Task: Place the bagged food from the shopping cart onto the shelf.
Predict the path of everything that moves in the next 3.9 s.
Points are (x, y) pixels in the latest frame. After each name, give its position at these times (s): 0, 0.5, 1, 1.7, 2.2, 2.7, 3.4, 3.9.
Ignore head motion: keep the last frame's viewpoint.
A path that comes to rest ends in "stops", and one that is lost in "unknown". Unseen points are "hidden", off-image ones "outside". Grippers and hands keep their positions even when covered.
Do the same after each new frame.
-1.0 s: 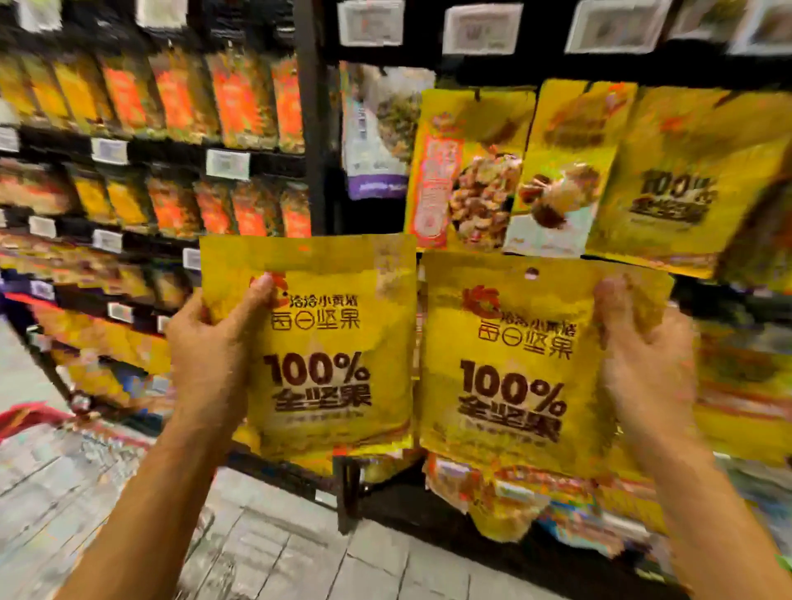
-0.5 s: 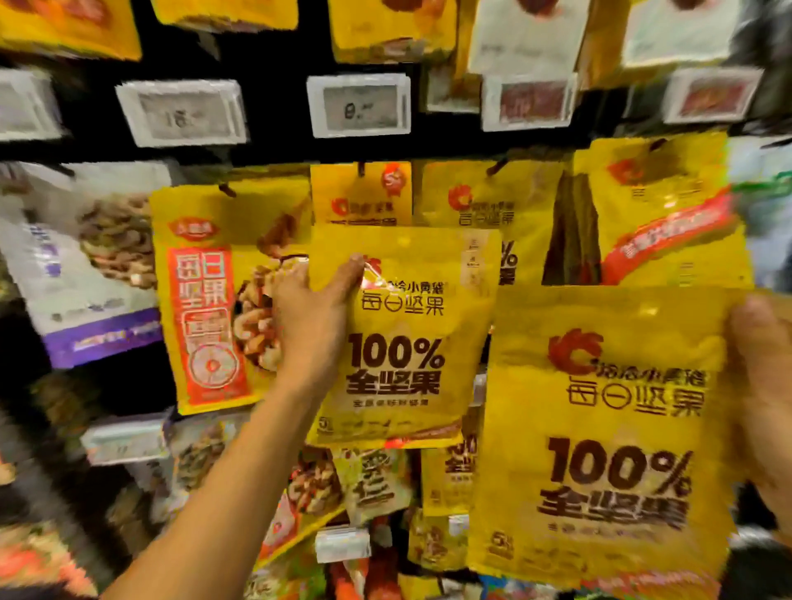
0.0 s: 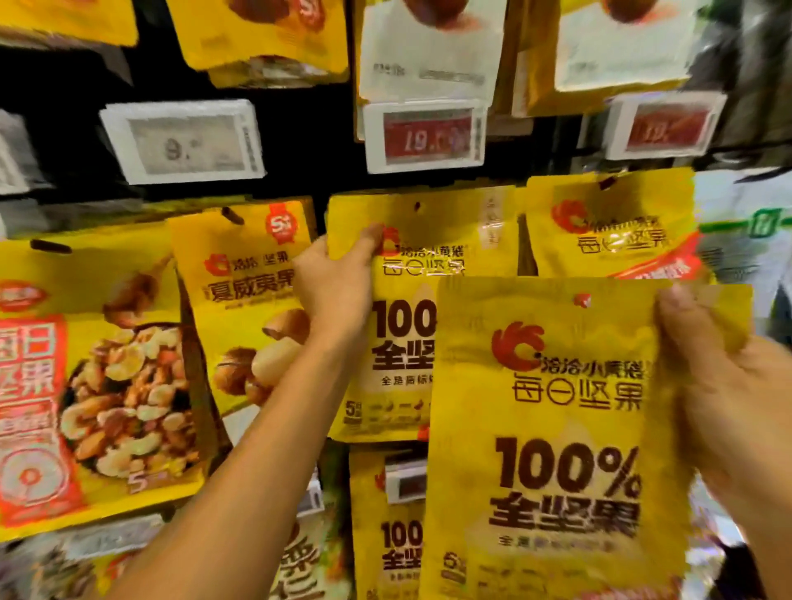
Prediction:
yellow 100% nuts bag: (244, 471) (411, 303) (404, 213) hidden hidden hidden hidden hidden
yellow 100% nuts bag: (474, 514) (542, 398) (482, 364) (420, 321) (418, 323) (410, 329) (421, 310) (421, 310)

